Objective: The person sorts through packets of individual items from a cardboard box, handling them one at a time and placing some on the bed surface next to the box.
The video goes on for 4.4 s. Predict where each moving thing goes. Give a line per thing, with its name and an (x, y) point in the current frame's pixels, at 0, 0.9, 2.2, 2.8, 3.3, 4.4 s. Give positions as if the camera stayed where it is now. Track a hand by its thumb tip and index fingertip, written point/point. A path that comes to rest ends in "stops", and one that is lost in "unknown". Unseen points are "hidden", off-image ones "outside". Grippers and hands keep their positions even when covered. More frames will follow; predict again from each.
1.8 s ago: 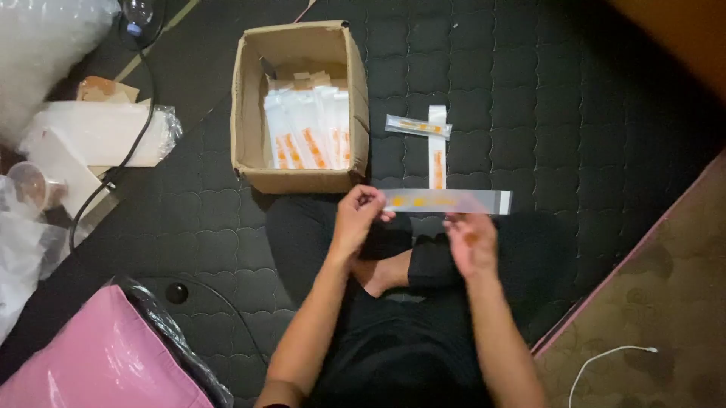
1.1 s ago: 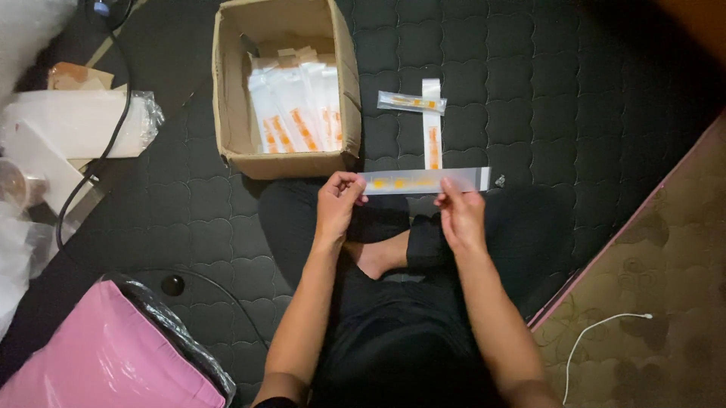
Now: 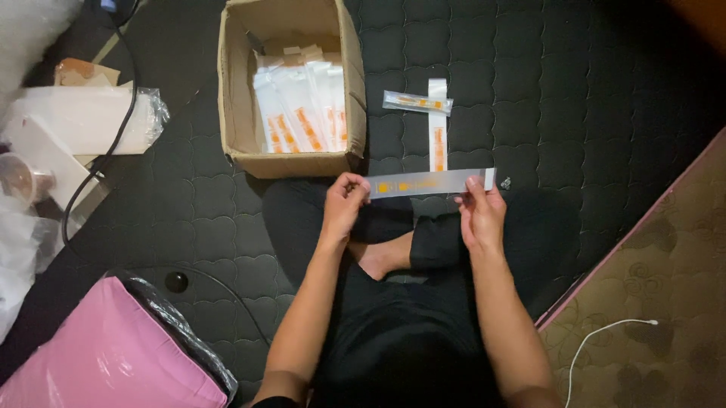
clear plastic sleeve with orange print: (431, 182) (412, 186) (411, 176) (413, 188) (428, 192) (409, 179)
left hand: (367, 187)/(368, 185) (415, 157)/(409, 164) (418, 123)/(413, 130) (415, 145)/(413, 149) (416, 170)/(419, 164) (412, 113)/(414, 119)
right hand: (471, 177)/(475, 177) (411, 184)/(415, 179) (413, 235)/(413, 230) (412, 242)/(412, 239) (456, 170)/(424, 168) (419, 229)/(401, 230)

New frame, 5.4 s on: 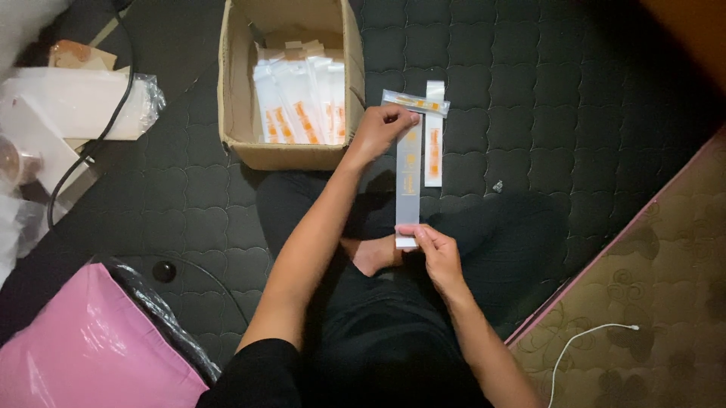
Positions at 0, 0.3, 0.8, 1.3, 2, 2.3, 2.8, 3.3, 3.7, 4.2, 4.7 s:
clear plastic sleeve with orange print: (408, 179) (422, 177) (438, 193) (422, 179) (422, 180) (421, 180) (427, 183) (414, 202) (409, 183) (406, 175) (407, 175)
left hand: (416, 116)/(416, 121) (388, 130)/(388, 130) (395, 193)/(396, 195) (363, 174)/(364, 175) (363, 170)/(362, 175) (361, 170)/(361, 175) (367, 187)/(368, 186) (398, 177)/(407, 173) (416, 140)/(416, 152) (416, 118)/(416, 128) (416, 121)/(417, 126)
right hand: (416, 230)/(400, 230) (444, 221)/(459, 210) (404, 184)/(399, 179) (454, 177)/(444, 172) (467, 178)/(459, 191) (464, 178)/(457, 191) (473, 172)/(467, 175) (412, 178)/(416, 185) (403, 183)/(404, 189) (401, 230)/(398, 232) (407, 234)/(402, 236)

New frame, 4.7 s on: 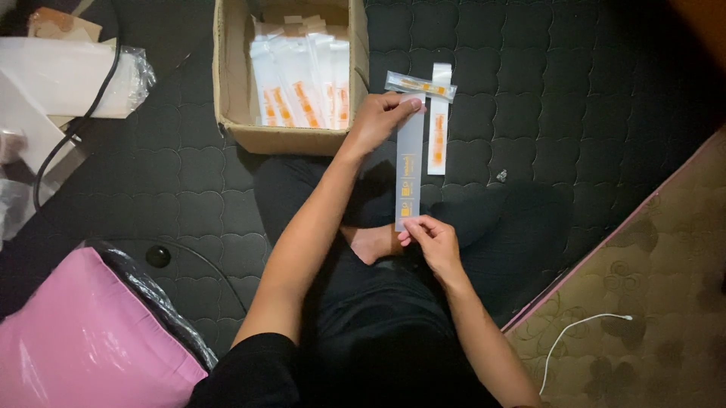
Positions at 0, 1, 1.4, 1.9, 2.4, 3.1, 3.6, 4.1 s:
clear plastic sleeve with orange print: (410, 163) (415, 192) (423, 187) (413, 174) (411, 164) (410, 166) (420, 162) (435, 170)
left hand: (421, 106)/(421, 111) (412, 164)/(413, 166) (401, 128)/(420, 132) (424, 121)/(426, 120) (420, 98)/(421, 102) (420, 102)/(422, 104) (403, 108)/(403, 106) (393, 173)/(394, 171)
right hand: (407, 224)/(402, 225) (426, 231)/(419, 227) (439, 150)/(418, 155) (425, 165)/(406, 168) (415, 218)/(399, 222) (421, 221)/(405, 224) (442, 212)/(438, 215) (428, 181)/(420, 190)

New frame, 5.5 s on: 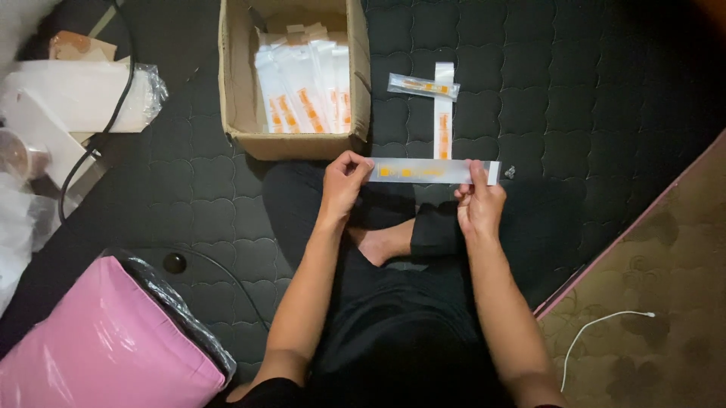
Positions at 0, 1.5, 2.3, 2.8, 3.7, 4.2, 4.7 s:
clear plastic sleeve with orange print: (432, 171) (418, 158) (415, 156) (418, 159) (456, 117) (442, 115) (440, 113)
small folded plastic packet: (423, 87) (423, 87) (423, 87) (423, 87) (420, 84) (407, 67) (411, 71)
left hand: (373, 165)/(373, 167) (420, 111)/(417, 132) (419, 101)/(415, 120) (423, 108)/(418, 125) (416, 104)/(418, 86) (400, 72)/(399, 69) (405, 85)/(403, 75)
right hand: (476, 164)/(470, 163) (414, 168)/(414, 169) (418, 213)/(416, 212) (417, 215)/(415, 216) (455, 122)/(459, 113) (443, 120)/(448, 105) (434, 119)/(444, 106)

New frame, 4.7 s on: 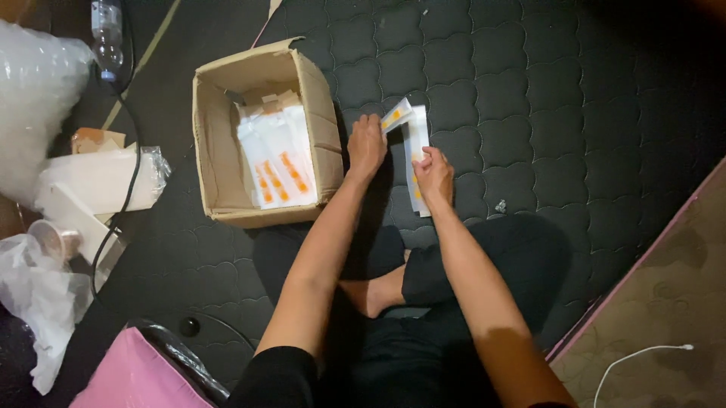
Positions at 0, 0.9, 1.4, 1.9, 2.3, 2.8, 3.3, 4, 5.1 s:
clear plastic sleeve with orange print: (417, 159) (402, 168) stops
small folded plastic packet: (386, 121) (388, 131) (388, 137) stops
clear plastic sleeve with orange print: hidden hidden hidden (296, 164) (300, 165) (254, 153) (330, 245) (368, 240) (380, 234)
left hand: (381, 136)/(377, 127) (383, 132)/(382, 132) (325, 127)/(317, 110) (267, 132)/(270, 124) (265, 133)/(265, 127) (245, 125)/(238, 115) (298, 237)/(299, 238) (306, 244)/(309, 245) (329, 247)/(330, 245)
right hand: (415, 164)/(423, 150) (413, 162)/(431, 155) (396, 162)/(401, 151) (289, 145)/(298, 135) (303, 140)/(303, 136) (253, 141)/(254, 140) (307, 252)/(311, 249) (432, 237)/(431, 227) (432, 219)/(435, 214)

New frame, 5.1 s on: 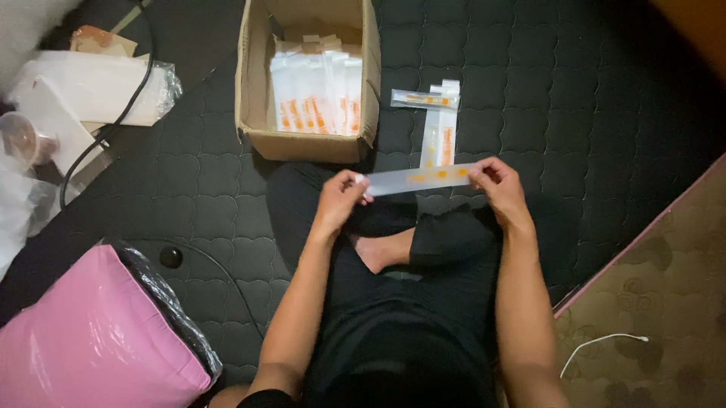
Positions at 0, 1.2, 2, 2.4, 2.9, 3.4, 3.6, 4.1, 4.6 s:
clear plastic sleeve with orange print: (417, 179) (421, 184) (425, 190) (425, 192) (445, 183) (452, 192) (438, 193) (433, 186) (433, 186)
left hand: (366, 184)/(366, 183) (424, 125)/(422, 126) (435, 133)/(432, 132) (436, 135)/(434, 134) (399, 147)/(402, 139) (400, 190)/(401, 188) (385, 189)/(386, 186) (371, 179)/(372, 178) (373, 177)/(374, 176)
right hand: (468, 172)/(470, 169) (414, 211)/(418, 205) (414, 234)/(416, 230) (412, 234)/(414, 232) (474, 216)/(478, 216) (405, 190)/(411, 192) (426, 188)/(434, 190) (472, 189)/(479, 190) (472, 191)/(478, 191)

